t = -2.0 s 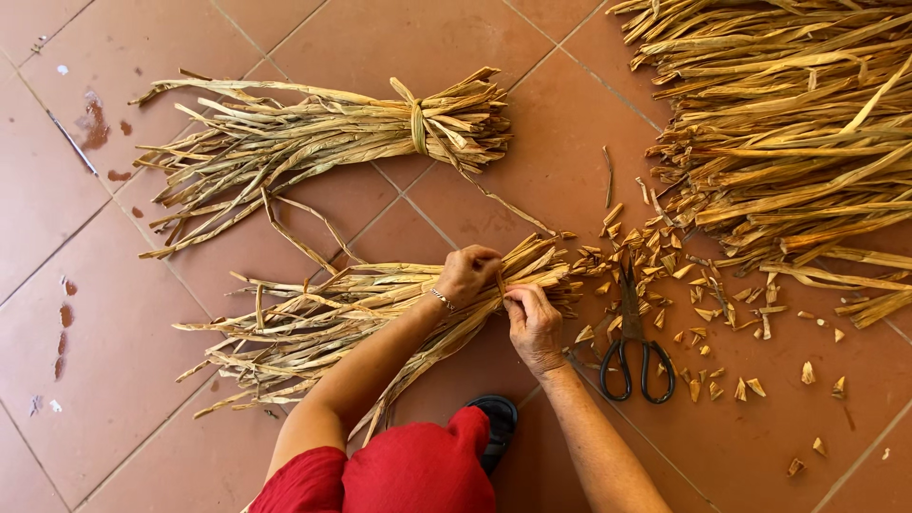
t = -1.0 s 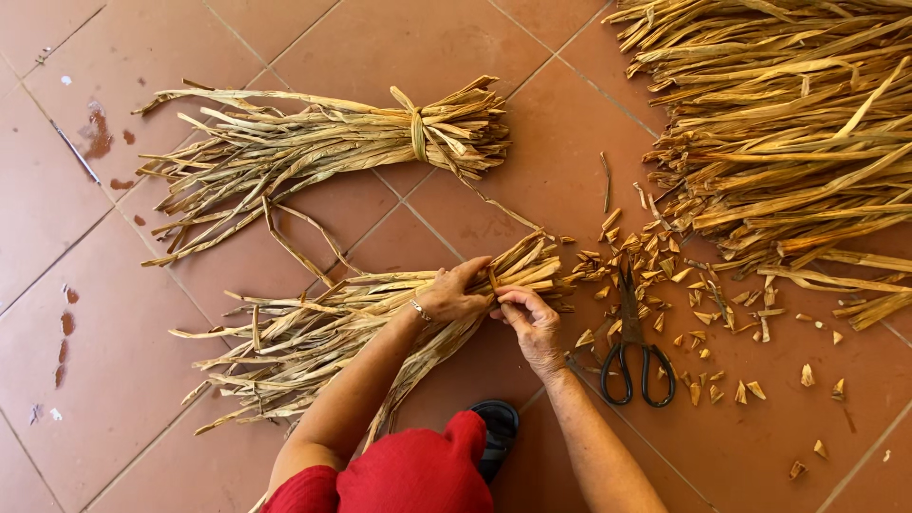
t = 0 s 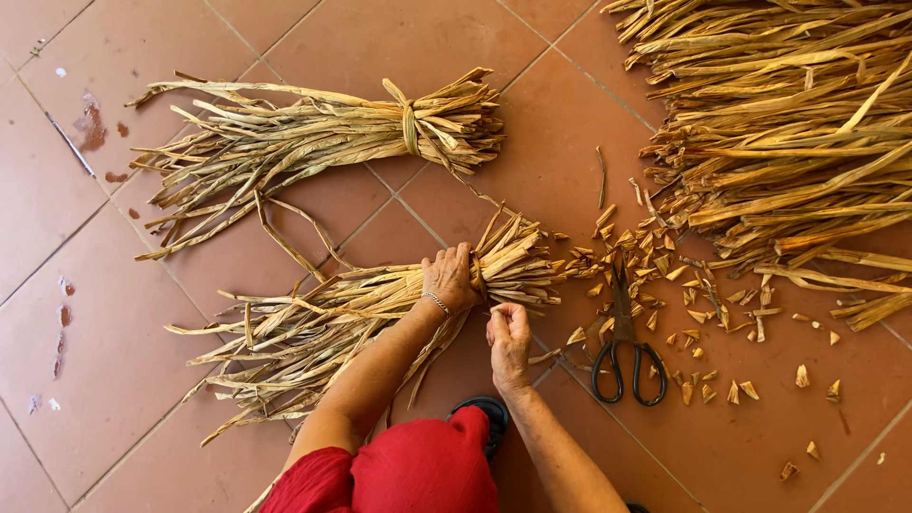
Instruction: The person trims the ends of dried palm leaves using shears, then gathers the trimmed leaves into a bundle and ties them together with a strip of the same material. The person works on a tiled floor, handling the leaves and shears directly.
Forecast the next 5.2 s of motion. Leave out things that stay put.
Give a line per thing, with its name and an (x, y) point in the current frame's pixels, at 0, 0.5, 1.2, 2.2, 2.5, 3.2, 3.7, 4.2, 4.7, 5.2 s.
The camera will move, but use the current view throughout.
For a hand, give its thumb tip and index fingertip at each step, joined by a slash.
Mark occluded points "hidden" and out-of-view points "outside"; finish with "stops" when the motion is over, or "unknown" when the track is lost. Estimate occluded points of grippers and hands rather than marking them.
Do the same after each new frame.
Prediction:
tied bundle of dried leaves: (399, 306) (400, 307) (403, 331) (412, 328) (406, 330) (408, 324) (409, 329) (411, 335) (417, 331) (421, 338)
left hand: (484, 294)/(468, 252) (481, 291)/(465, 251) (494, 295)/(494, 280) (504, 309)/(505, 294) (501, 304)/(500, 298) (502, 292)/(496, 287) (502, 308)/(511, 295) (493, 330)/(511, 319) (515, 329)/(541, 320) (499, 317)/(511, 301)
right hand: (496, 311)/(495, 312) (497, 324)/(495, 325) (499, 288)/(498, 283) (502, 296)/(505, 291) (504, 309)/(510, 299) (511, 314)/(519, 312) (511, 315)/(517, 316) (550, 294)/(543, 304) (552, 288)/(546, 299) (549, 282)/(542, 292)

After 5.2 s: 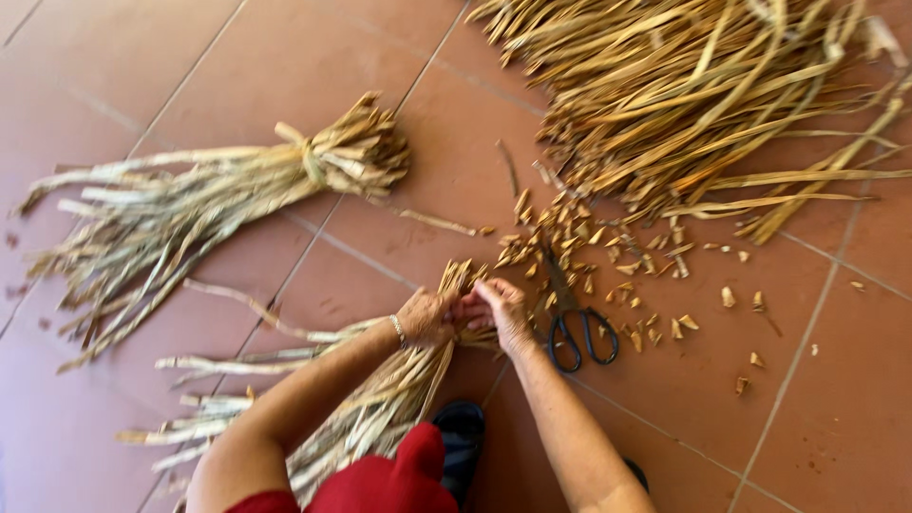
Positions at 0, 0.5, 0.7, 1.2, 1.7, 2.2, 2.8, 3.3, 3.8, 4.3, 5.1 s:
tied bundle of dried leaves: (373, 370) (351, 371) (349, 372) (350, 373) (349, 374) (357, 372) (355, 372) (334, 382) (453, 303) (503, 275) (186, 230)
left hand: (447, 328)/(453, 309) (442, 343)/(425, 309) (438, 336)/(434, 315) (439, 322)/(430, 301) (429, 335)/(440, 318) (437, 329)/(441, 322) (443, 341)/(407, 282) (420, 343)/(398, 296) (494, 278)/(418, 184) (514, 353)/(450, 234) (219, 233)/(207, 188)
right hand: (480, 282)/(477, 293) (467, 288)/(465, 292) (448, 327)/(448, 316) (447, 323)/(451, 318) (453, 317)/(449, 308) (461, 302)/(458, 299) (458, 300)/(456, 298) (452, 361)/(456, 365) (457, 313)/(470, 248) (541, 269)/(540, 220) (462, 255)/(449, 254)

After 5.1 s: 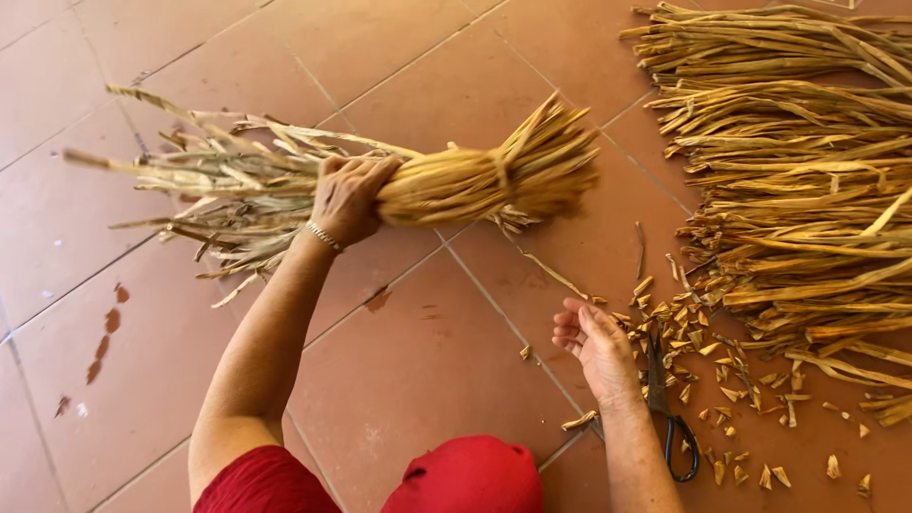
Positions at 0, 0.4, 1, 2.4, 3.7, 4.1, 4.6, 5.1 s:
tied bundle of dried leaves: (363, 192) (362, 220) (407, 214) (469, 162) stops
loose bunch of dried leaves: hidden hidden hidden outside outside outside (908, 313) (879, 312)
left hand: (382, 204)/(397, 165) (365, 214)/(379, 198) (423, 202)/(420, 188) (553, 328)/(552, 307) (752, 276)/(769, 226) (759, 326)/(797, 304) (807, 300)/(816, 263) (750, 234)/(754, 219)
right hand: (586, 311)/(568, 304) (585, 319)/(572, 315) (629, 287)/(626, 283) (823, 363)/(848, 372) (841, 341)/(846, 348) (852, 302)/(821, 327) (805, 335)/(814, 351) (802, 332)/(813, 344)

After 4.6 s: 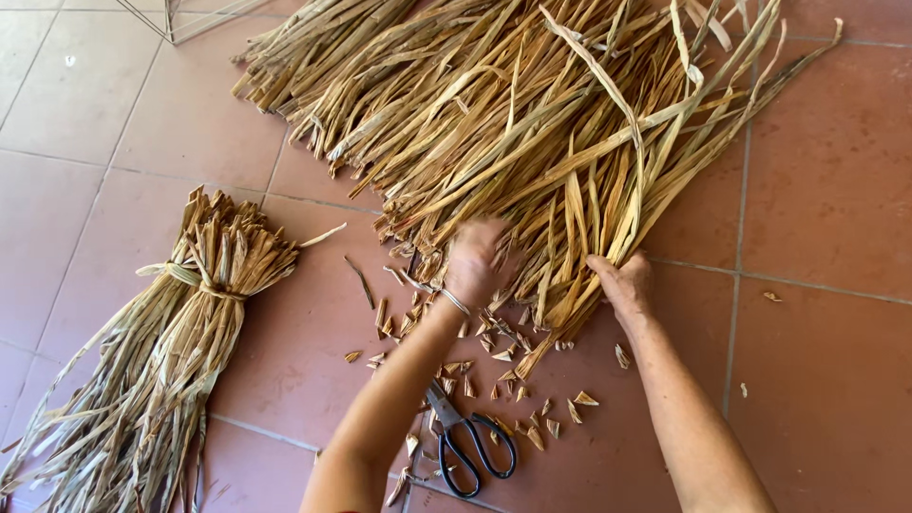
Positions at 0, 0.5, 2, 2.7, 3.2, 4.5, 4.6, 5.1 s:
loose bunch of dried leaves: (627, 192) (623, 198) (680, 219) (668, 222) stops
left hand: (526, 257)/(510, 220) (466, 223)/(461, 208) (631, 363)/(620, 304) (457, 261)/(444, 246) (470, 266)/(453, 245) (486, 230)/(479, 221) (491, 227)/(478, 220) (469, 255)/(462, 258)
right hand: (590, 260)/(617, 262) (575, 267)/(609, 258) (615, 286)/(617, 292) (609, 294)/(620, 297) stops

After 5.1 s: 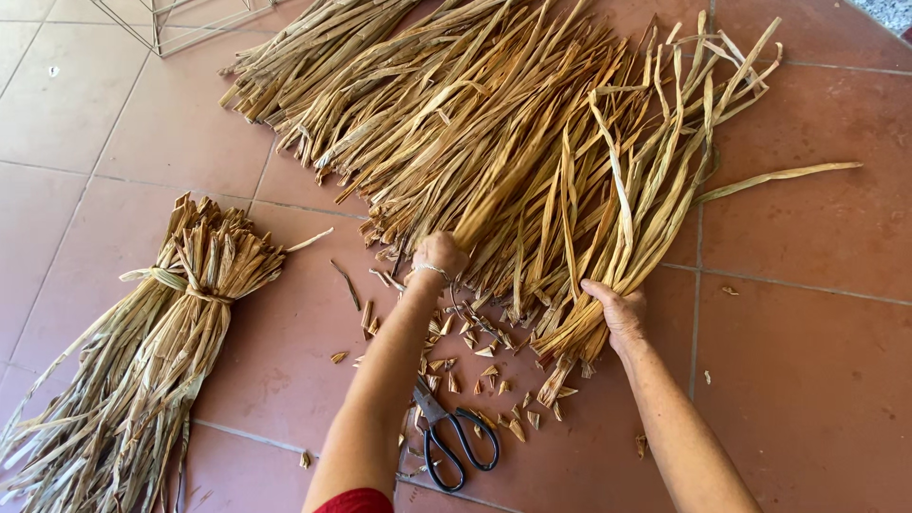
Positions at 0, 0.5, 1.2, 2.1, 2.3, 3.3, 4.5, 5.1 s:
loose bunch of dried leaves: (641, 217) (637, 217) (626, 212) (619, 200) (622, 201) (612, 204) outside (567, 145)
left hand: (455, 256)/(448, 259) (480, 256)/(466, 254) (547, 276)/(535, 275) (556, 289)/(571, 263) (533, 295)/(555, 261) (552, 284)/(548, 248) (539, 272)/(531, 230) (381, 504)/(391, 484)
right hand: (584, 288)/(595, 287) (579, 287)/(592, 284) (583, 275)/(602, 272) (592, 283)/(589, 279) (606, 280)/(590, 274) (592, 277)/(582, 272) outside (496, 318)/(497, 274)

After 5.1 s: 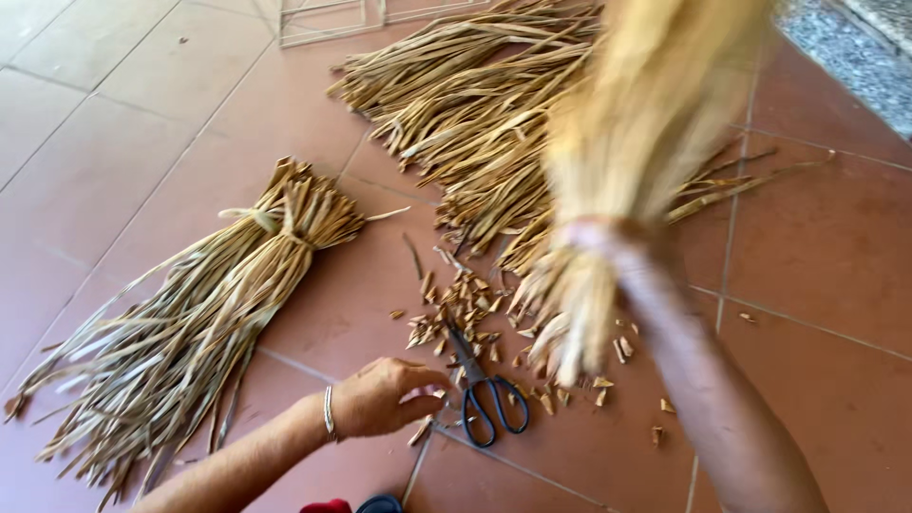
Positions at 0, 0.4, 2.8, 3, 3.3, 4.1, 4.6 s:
loose bunch of dried leaves: (627, 150) (337, 451) (338, 406) stops
single dried leaf strip: (691, 197) (691, 197) (682, 175) (694, 159) (546, 149) (321, 444) (347, 461)
black shears: (473, 373) (473, 373) (473, 373) (473, 373) (473, 373) (473, 373) (494, 370)
left hand: (437, 404)/(447, 390) (393, 425)/(385, 373) unknown
right hand: (588, 236)/(585, 211) (397, 417)/(376, 402) (650, 202)/(658, 199) (654, 195)/(664, 194) (575, 200)/(566, 198) (509, 418)/(507, 392) (519, 408)/(515, 383)

